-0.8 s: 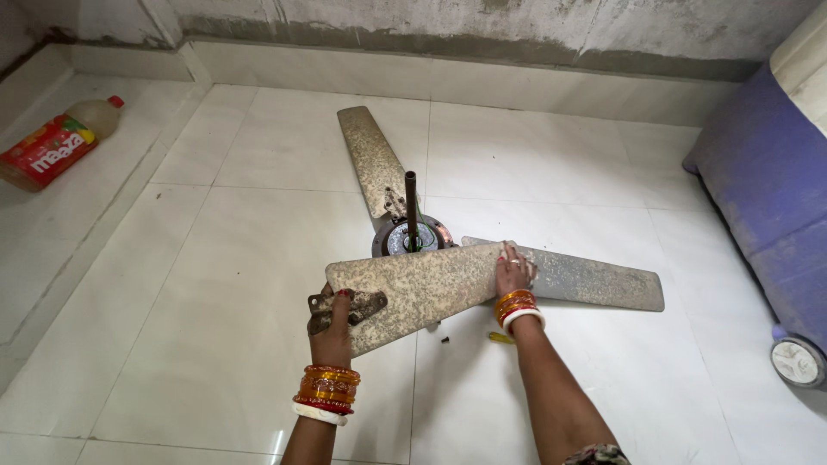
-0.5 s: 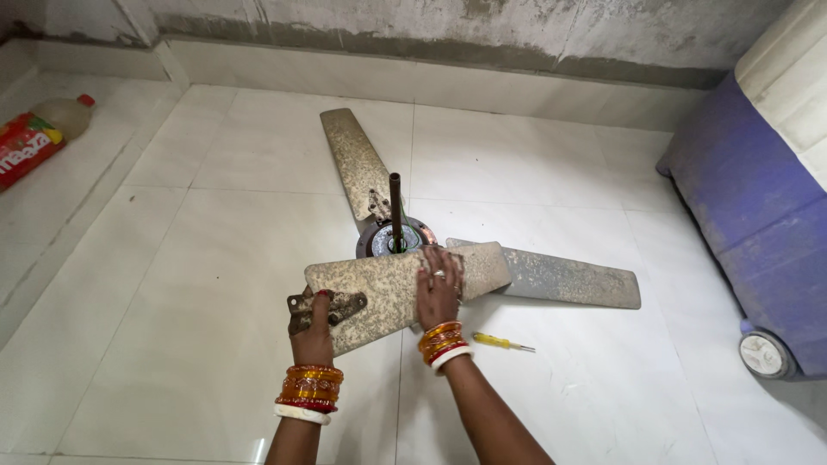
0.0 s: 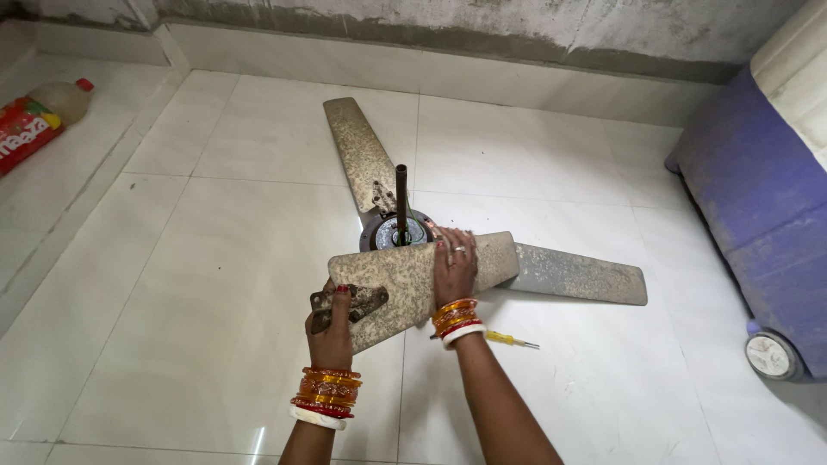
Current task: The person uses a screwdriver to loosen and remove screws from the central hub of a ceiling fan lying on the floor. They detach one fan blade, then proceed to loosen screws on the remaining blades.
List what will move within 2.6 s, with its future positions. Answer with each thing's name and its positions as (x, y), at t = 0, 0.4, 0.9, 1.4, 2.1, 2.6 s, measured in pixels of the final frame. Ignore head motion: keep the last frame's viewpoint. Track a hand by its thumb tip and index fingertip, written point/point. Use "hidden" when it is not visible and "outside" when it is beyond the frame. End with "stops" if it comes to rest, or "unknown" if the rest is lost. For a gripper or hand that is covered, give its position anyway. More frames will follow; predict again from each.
left hand: (341, 290)/(342, 276) (340, 289)/(340, 271) (340, 280)/(348, 275) (347, 287)/(355, 277) (346, 293)/(349, 279) (349, 287)/(358, 285)
right hand: (441, 240)/(441, 229) (497, 239)/(503, 230) (450, 262)/(460, 248) (370, 276)/(357, 255) (498, 239)/(497, 230) (490, 256)/(499, 246)

